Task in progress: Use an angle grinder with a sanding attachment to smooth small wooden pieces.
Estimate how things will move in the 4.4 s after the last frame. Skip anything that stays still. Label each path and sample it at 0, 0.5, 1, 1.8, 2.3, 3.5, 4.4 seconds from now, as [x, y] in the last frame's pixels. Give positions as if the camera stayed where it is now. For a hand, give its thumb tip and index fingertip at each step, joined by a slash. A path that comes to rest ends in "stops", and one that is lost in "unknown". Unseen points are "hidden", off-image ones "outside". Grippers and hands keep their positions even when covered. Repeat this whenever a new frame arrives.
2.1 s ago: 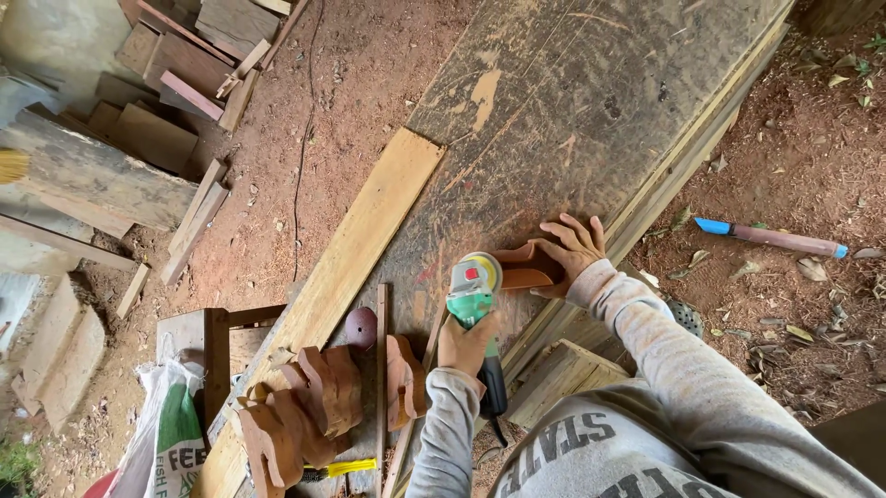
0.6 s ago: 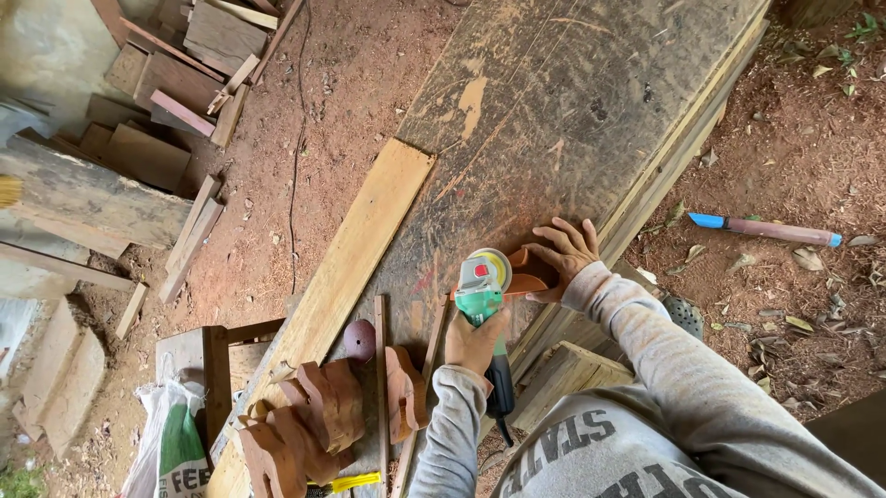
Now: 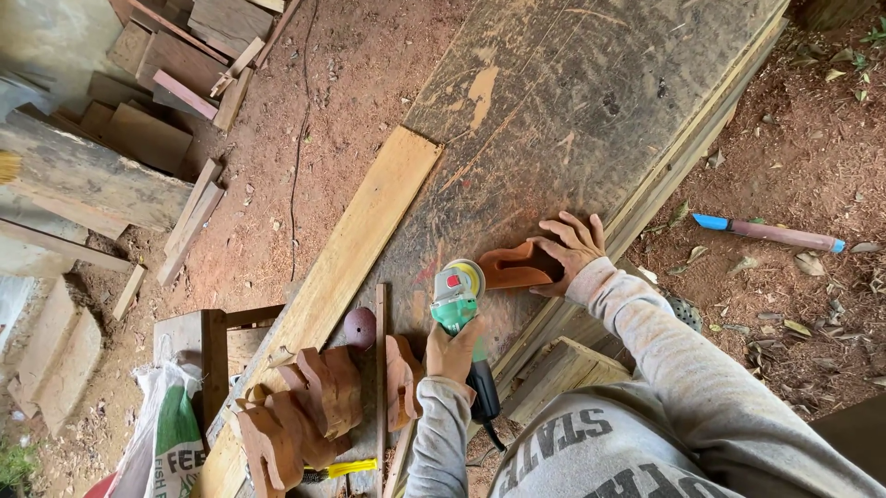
green angle grinder: [455, 313] [476, 314] [506, 313] [497, 293] [503, 286] [460, 302] [452, 390]
curved reddish wooden piece: [515, 268] [521, 268] [517, 260] [530, 271] [536, 271] [518, 267] [506, 276]
left hand: [488, 312]/[471, 324] [515, 316]/[492, 326] [546, 322]/[514, 322] [538, 303]/[510, 299] [542, 294]/[513, 293] [495, 300]/[477, 310] [476, 398]/[469, 389]

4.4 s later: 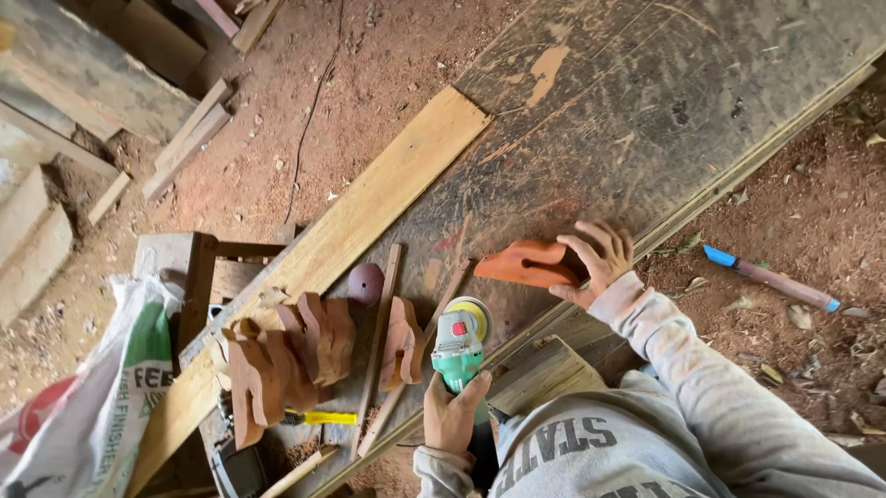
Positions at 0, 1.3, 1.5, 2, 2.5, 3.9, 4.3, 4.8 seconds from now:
green angle grinder: [458, 365] [540, 325] [537, 324] [530, 321] [530, 321] [547, 328] [557, 331] [564, 327]
curved reddish wooden piece: [529, 264] [597, 295] [594, 293] [591, 292] [594, 297] [603, 300] stops
left hand: [483, 378]/[474, 368] [570, 349]/[535, 338] [569, 348]/[534, 335] [563, 341]/[538, 337] [561, 336]/[539, 338] [574, 352]/[537, 338] [584, 356]/[545, 342] [587, 354]/[545, 336]
right hand: [553, 288]/[561, 242] [587, 303]/[601, 278] [588, 302]/[602, 277] [587, 303]/[601, 279] [585, 302]/[601, 277] [587, 307]/[604, 283] stops

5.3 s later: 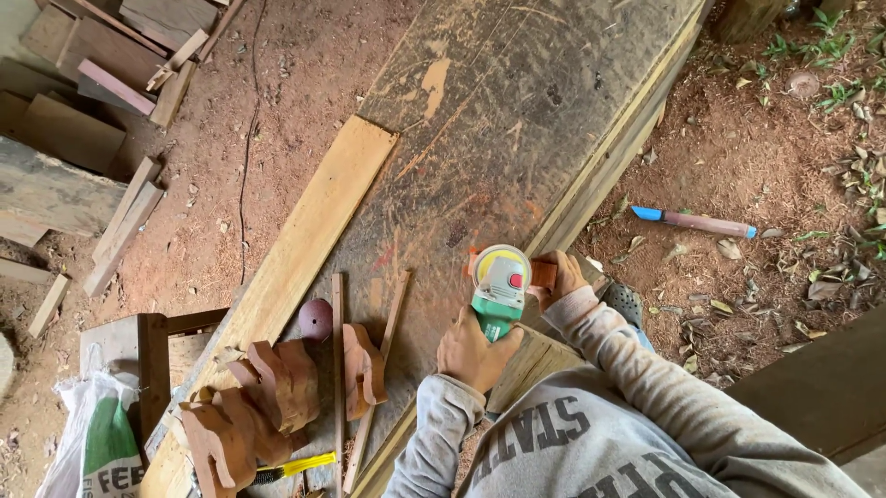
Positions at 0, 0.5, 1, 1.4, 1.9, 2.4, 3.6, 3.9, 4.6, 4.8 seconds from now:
green angle grinder: [497, 311] [492, 310] [477, 309] [498, 304] [490, 312] [472, 307] [494, 312] [473, 306] [479, 300] [463, 299]
curved reddish wooden piece: [540, 274] [538, 273] [525, 274] [543, 274] [536, 275] [522, 273] [539, 276] [526, 275] [531, 276] [522, 276]
left hand: [519, 329]/[482, 325] [518, 325]/[482, 322] [509, 322]/[474, 322] [526, 321]/[489, 316] [518, 327]/[481, 324] [504, 320]/[470, 320] [524, 328]/[486, 325] [507, 320]/[472, 320] [511, 314]/[480, 313] [499, 307]/[476, 308]

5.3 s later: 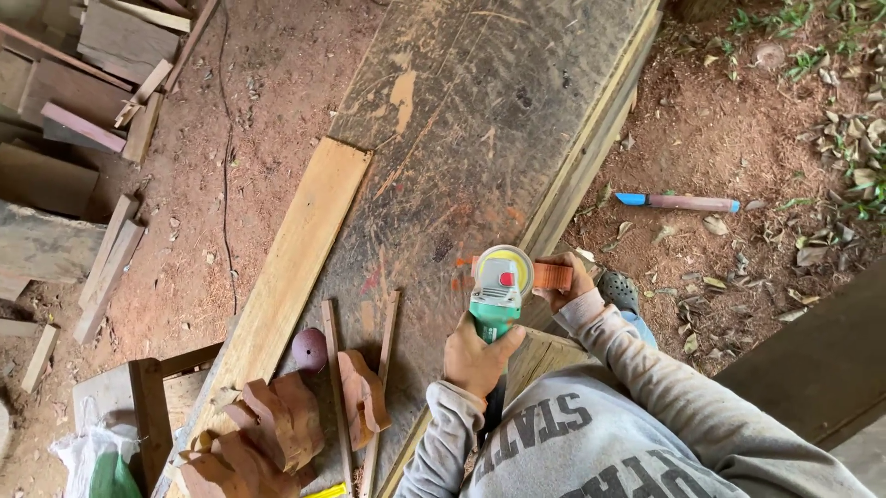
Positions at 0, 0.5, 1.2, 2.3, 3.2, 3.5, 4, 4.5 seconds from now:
green angle grinder: [494, 314] [477, 309] [464, 305] [456, 299] [446, 300] [469, 305] [450, 305] [472, 320]
curved reddish wooden piece: [545, 275] [535, 278] [530, 278] [530, 278] [528, 281] [532, 280] [528, 278] [535, 285]
left hand: [525, 328]/[490, 325] [512, 316]/[480, 310] [498, 313]/[466, 309] [485, 309]/[470, 317] [476, 307]/[460, 318] [501, 317]/[467, 313] [476, 315]/[464, 324] [502, 331]/[466, 324]
right hand: [524, 288]/[535, 262] [530, 288]/[538, 262] [530, 290]/[538, 263] [531, 290]/[546, 268] [563, 265]/[554, 268] [568, 262]/[552, 265] [555, 271]/[547, 268] [556, 276]/[552, 268]

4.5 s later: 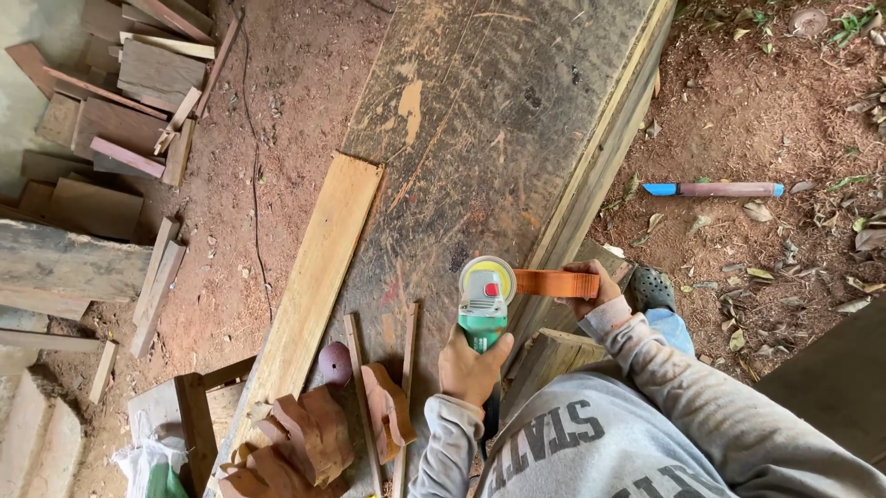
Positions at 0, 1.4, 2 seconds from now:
right hand: [571, 273]/[566, 265] [551, 292]/[565, 266] [556, 295]/[569, 267]

